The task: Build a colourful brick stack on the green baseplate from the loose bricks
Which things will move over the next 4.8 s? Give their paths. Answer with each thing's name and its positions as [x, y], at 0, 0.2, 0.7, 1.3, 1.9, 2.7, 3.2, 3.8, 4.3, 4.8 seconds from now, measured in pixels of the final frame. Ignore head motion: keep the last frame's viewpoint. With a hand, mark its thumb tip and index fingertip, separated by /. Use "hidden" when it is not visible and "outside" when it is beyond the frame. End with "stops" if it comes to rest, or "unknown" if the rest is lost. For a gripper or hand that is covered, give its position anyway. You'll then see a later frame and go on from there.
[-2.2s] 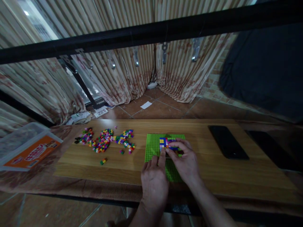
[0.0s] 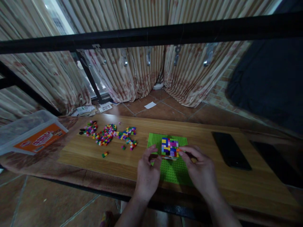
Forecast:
orange brick: [178, 150] [172, 151] stops
green brick: [103, 155] [103, 155] [103, 155] [103, 155] [103, 155] [103, 155] [103, 155] [103, 155] [103, 155] [125, 157]
left hand: [159, 156]/[157, 148] [163, 158]/[162, 151] [163, 160]/[164, 150] [163, 161]/[164, 148] [164, 162]/[165, 149] [165, 152]/[164, 143] [166, 153]/[165, 143] [147, 156]/[147, 145] [128, 169]/[130, 154] [107, 155]/[108, 146]
right hand: [181, 152]/[178, 150] [176, 153]/[172, 151] [172, 152]/[169, 149] [173, 148]/[177, 141] [172, 148]/[177, 140] [182, 145]/[181, 143] [177, 146]/[177, 143] [176, 149]/[179, 143] unknown

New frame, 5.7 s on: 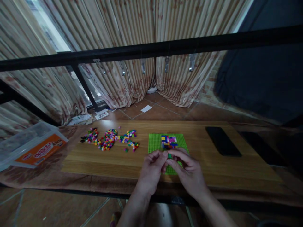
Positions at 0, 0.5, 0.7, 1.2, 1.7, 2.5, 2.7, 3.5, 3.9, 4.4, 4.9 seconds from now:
green brick: [169, 156] [186, 146] [189, 147] [184, 145] [183, 145] [175, 145] [176, 145] [174, 147] [174, 147] hidden hidden
yellow-orange brick: hidden [162, 151] [156, 150] hidden hidden hidden hidden hidden hidden hidden [172, 154]
left hand: [168, 151]/[168, 163] [165, 148]/[164, 153] [158, 146]/[157, 149] [158, 147]/[157, 148] [159, 147]/[159, 148] [158, 147]/[158, 148] [158, 147]/[158, 149] [159, 148]/[158, 149] [164, 149]/[163, 151] [172, 153]/[173, 156] [173, 151]/[174, 153]
right hand: [168, 161]/[165, 152] [186, 149]/[186, 144] [188, 147]/[189, 143] [184, 148]/[182, 145] [185, 146]/[184, 143] [175, 147]/[174, 145] [176, 148]/[175, 145] [173, 146]/[176, 143] [175, 145]/[177, 143] [172, 154]/[166, 151] [175, 153]/[172, 151]

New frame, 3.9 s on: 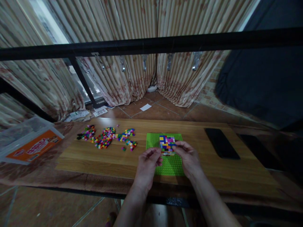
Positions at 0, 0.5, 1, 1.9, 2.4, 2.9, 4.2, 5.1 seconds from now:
yellow-orange brick: hidden hidden [171, 155] [181, 148] [175, 149] stops
left hand: [163, 150]/[162, 152] [172, 154]/[172, 157] [172, 152]/[173, 154] [167, 150]/[166, 150] [164, 150]/[160, 146] [165, 152]/[163, 148] [161, 149]/[158, 145] [159, 148]/[158, 146]
right hand: [174, 146]/[177, 144] [172, 155]/[165, 152] [174, 154]/[171, 152] [183, 147]/[183, 144] [178, 148]/[176, 147] [177, 149]/[176, 148] [180, 149]/[179, 147] [187, 148]/[185, 143]

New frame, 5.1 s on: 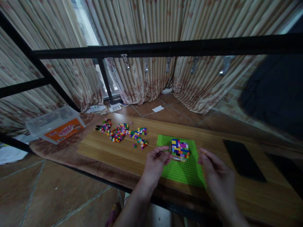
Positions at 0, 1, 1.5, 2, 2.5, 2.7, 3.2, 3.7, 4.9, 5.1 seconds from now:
green brick: [135, 146] [135, 146] [135, 146] [135, 146] [135, 146] [135, 146] [135, 146] [135, 146] [158, 152] [175, 162]
left hand: [172, 151]/[170, 149] [172, 154]/[171, 151] [172, 154]/[171, 151] [169, 153]/[167, 151] [170, 154]/[169, 152] [171, 154]/[169, 152] [166, 152]/[164, 149] [157, 147]/[155, 145] [161, 152]/[157, 150] [179, 166]/[172, 160]
right hand: [202, 156]/[200, 150] [191, 157]/[187, 155] [190, 158]/[187, 158] [190, 158]/[187, 158] [191, 159]/[187, 159] [191, 159]/[186, 159] [197, 156]/[195, 154] [188, 151]/[187, 150] [183, 162]/[179, 154] [176, 169]/[172, 159]

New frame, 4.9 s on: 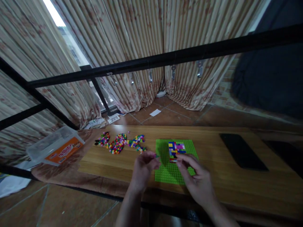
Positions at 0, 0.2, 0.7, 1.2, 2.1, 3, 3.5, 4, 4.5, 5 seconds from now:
green brick: [157, 158] [173, 166] [175, 165] [195, 155] [183, 157] hidden hidden hidden hidden hidden
magenta brick: hidden [169, 164] hidden hidden hidden hidden [177, 158] [176, 162] [186, 155] [181, 156]
left hand: [159, 158]/[155, 156] [177, 170]/[171, 165] [175, 165]/[172, 163] [172, 164]/[171, 161] [182, 169]/[182, 159] [188, 174]/[187, 158] [178, 163]/[177, 156] [177, 162]/[176, 155] [177, 161]/[176, 157] [182, 169]/[183, 157]
right hand: [181, 165]/[177, 157] [175, 173]/[170, 164] [178, 169]/[173, 165] [195, 159]/[191, 155] [185, 158]/[184, 156] [184, 153]/[186, 149] [183, 154]/[186, 149] [181, 165]/[177, 160] [189, 157]/[186, 154] [184, 158]/[182, 156]

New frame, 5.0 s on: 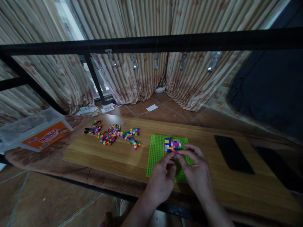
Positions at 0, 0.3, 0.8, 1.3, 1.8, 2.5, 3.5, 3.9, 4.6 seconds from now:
white brick: hidden hidden hidden hidden hidden hidden [159, 151] [171, 154] [170, 191]
left hand: [176, 166]/[178, 154] [177, 167]/[179, 154] [178, 170]/[178, 153] [177, 170]/[177, 154] [176, 169]/[177, 153] [135, 152]/[135, 149] [160, 153]/[160, 154] [170, 156]/[175, 154] [163, 151]/[167, 151]
right hand: [179, 155]/[177, 153] [180, 155]/[177, 153] [179, 155]/[177, 154] [178, 153]/[178, 153] [178, 153]/[180, 152] [198, 152]/[201, 150] [185, 152]/[182, 150] [189, 152]/[185, 149] [190, 161]/[186, 159]

